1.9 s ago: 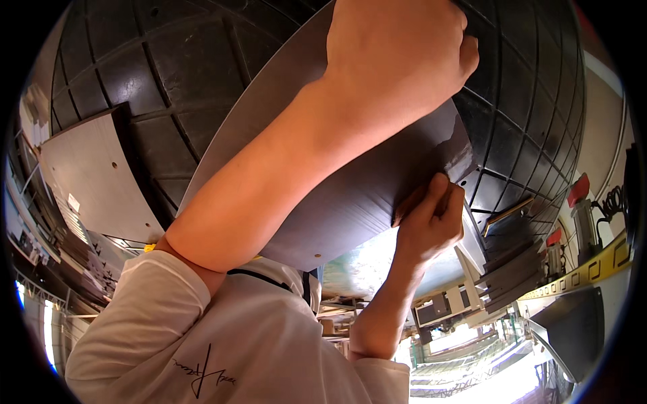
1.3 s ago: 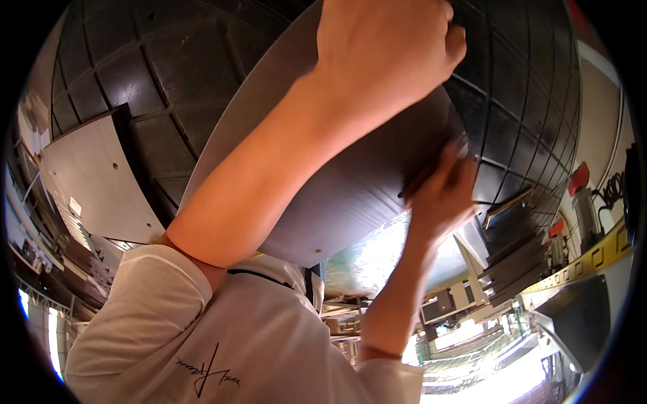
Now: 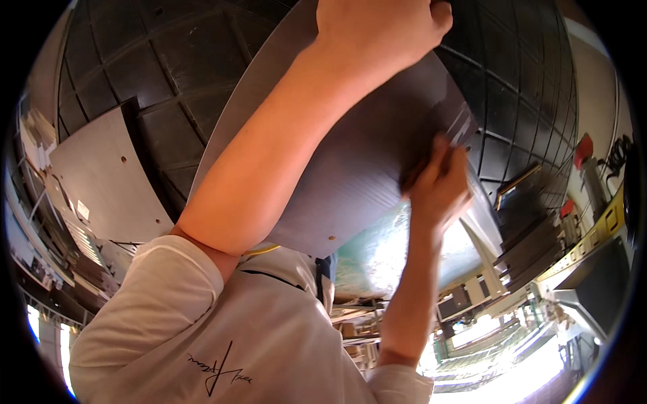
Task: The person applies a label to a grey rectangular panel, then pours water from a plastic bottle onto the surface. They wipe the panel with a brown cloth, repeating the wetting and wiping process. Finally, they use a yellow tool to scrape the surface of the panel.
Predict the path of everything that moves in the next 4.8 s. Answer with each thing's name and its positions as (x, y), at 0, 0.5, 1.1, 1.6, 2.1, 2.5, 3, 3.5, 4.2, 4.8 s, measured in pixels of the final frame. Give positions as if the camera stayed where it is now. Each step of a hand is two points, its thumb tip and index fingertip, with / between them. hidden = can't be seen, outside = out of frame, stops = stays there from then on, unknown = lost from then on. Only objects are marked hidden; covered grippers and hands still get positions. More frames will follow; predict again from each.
brown cloth: (414, 176) (424, 147) (422, 147) (419, 152) (396, 172) (406, 166) (399, 174) (423, 138) (395, 186) (407, 178)
left hand: (441, 5)/(412, 13) outside/(405, 3) outside/(407, 1) (437, 5)/(408, 11) outside/(408, 4) (443, 0)/(413, 7) (442, 2)/(413, 8) outside/(410, 5) (448, 5)/(416, 8) outside/(410, 3)
right hand: (432, 136)/(439, 148) (447, 105)/(451, 131) (437, 107)/(441, 127) (446, 96)/(448, 121) (416, 127)/(422, 144) (431, 117)/(432, 137) (420, 129)/(421, 149) (442, 99)/(446, 127) (418, 145)/(418, 158) (430, 138)/(430, 159)

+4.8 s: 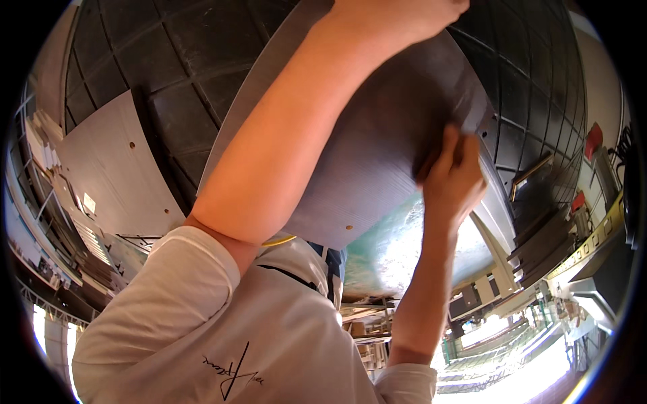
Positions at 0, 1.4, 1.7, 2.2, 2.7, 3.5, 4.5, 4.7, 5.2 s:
brown cloth: (428, 167) (442, 142) (446, 155) (452, 140) (458, 137) (430, 139) (445, 138) (420, 162) (443, 124)
right hand: (450, 125)/(450, 147) (475, 84)/(475, 112) (475, 101)/(473, 121) (479, 93)/(478, 117) (487, 88)/(487, 114) (449, 95)/(454, 122) (462, 76)/(466, 105) (438, 115)/(443, 142) (464, 72)/(462, 102)

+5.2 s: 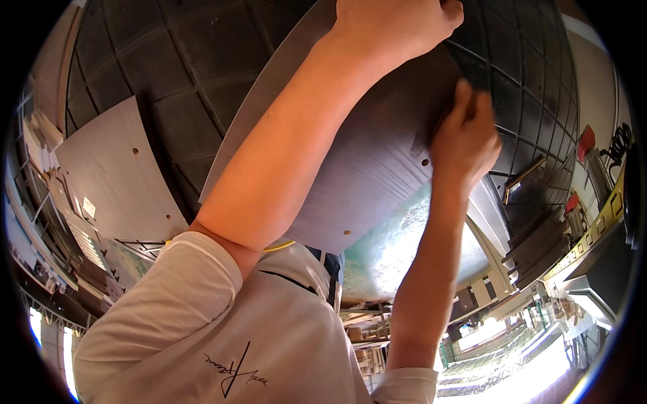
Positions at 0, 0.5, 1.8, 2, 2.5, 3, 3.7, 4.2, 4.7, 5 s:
brown cloth: (437, 131) (412, 161) (439, 141) (402, 177) (442, 135) (443, 169) (436, 281) (445, 344) (433, 381) (440, 373)
left hand: (451, 3)/(424, 6) (453, 7)/(426, 9) (454, 5)/(426, 6) (454, 8)/(425, 9) (457, 5)/(429, 5) outside/(424, 2) outside (458, 351)/(457, 329) (458, 397)/(469, 384) (459, 393)/(481, 377)
right hand: (457, 81)/(455, 110) (435, 111)/(440, 139) (456, 87)/(461, 110) (421, 136)/(424, 155) (470, 71)/(468, 97) (481, 128)/(474, 147) (476, 297)/(459, 281) (478, 347)/(478, 326) (453, 388)/(469, 360) (434, 377)/(461, 337)

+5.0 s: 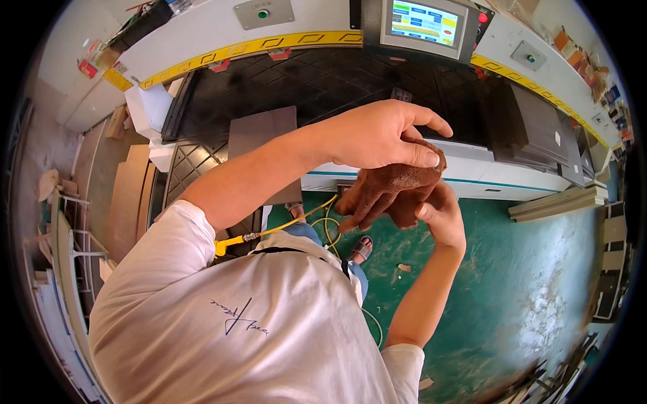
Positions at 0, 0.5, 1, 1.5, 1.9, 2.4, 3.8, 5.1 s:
brown cloth: (394, 187) (409, 162) (422, 139) (428, 136) (434, 143) (465, 140) (500, 173) (410, 222)
large clear plastic bottle with blue cap: hidden hidden outside outside outside outside (427, 43) (394, 133)
left hand: (434, 161)/(446, 137) (439, 123)/(444, 99) (415, 112)/(415, 119) (440, 117)/(437, 107) (456, 103)/(462, 95) (492, 108)/(492, 103) (395, 31)/outside (389, 140)/(445, 133)
right hand: (421, 209)/(411, 171) (420, 153)/(417, 134) (445, 133)/(449, 113) (455, 140)/(450, 128) (478, 133)/(456, 137) (498, 154)/(480, 125) (528, 154)/(523, 132) (432, 214)/(429, 192)

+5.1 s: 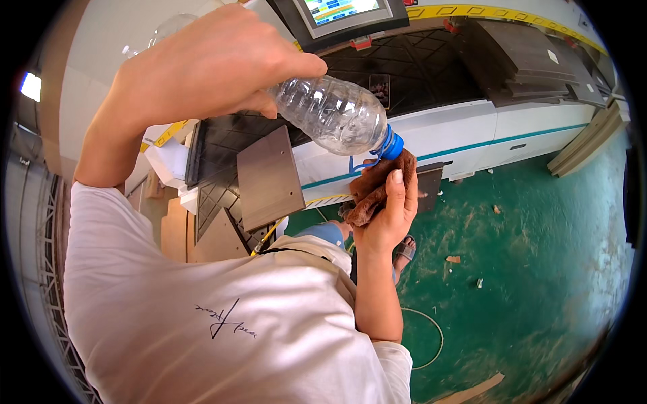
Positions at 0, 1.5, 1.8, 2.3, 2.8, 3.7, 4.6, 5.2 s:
brown cloth: (376, 188) (318, 170) (324, 173) (320, 174) (322, 175) (348, 174) (315, 198) (320, 196)
large clear plastic bottle with blue cap: (303, 101) (236, 110) (242, 107) (233, 106) (236, 106) (297, 91) (335, 79) (335, 79)
left hand: (269, 105)/(317, 72) (214, 122)/(219, 100) (224, 117)/(230, 93) (215, 120)/(218, 95) (217, 119)/(216, 96) (295, 120)/(294, 92) (292, 108)/(288, 101) (264, 125)/(266, 127)
right hand: (397, 171)/(389, 150) (333, 146)/(327, 133) (343, 145)/(334, 139) (343, 146)/(334, 137) (343, 149)/(340, 132) (377, 140)/(368, 144) (317, 188)/(318, 187) (314, 200)/(318, 196)

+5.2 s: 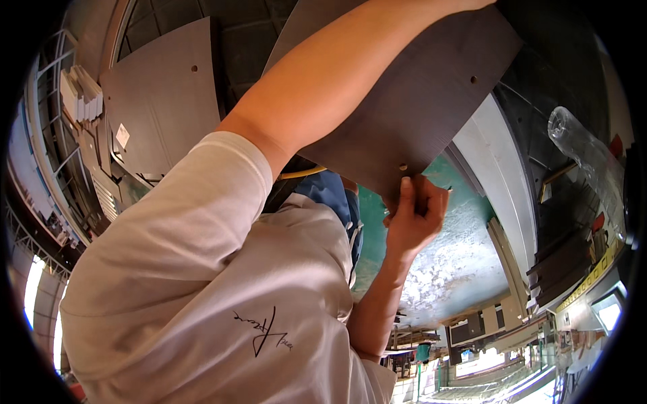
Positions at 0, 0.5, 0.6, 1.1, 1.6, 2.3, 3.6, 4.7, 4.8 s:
brown cloth: (417, 196) (412, 199) (426, 188) (472, 139) (405, 189) (417, 160) (420, 175) (435, 156) (465, 122)
right hand: (404, 180)/(413, 183) (399, 183)/(408, 192) (458, 118)/(459, 135) (456, 120)/(462, 128) (392, 177)/(405, 173) (394, 159)/(407, 158) (417, 130)/(429, 130) (433, 126)/(443, 136) (480, 80)/(491, 92)

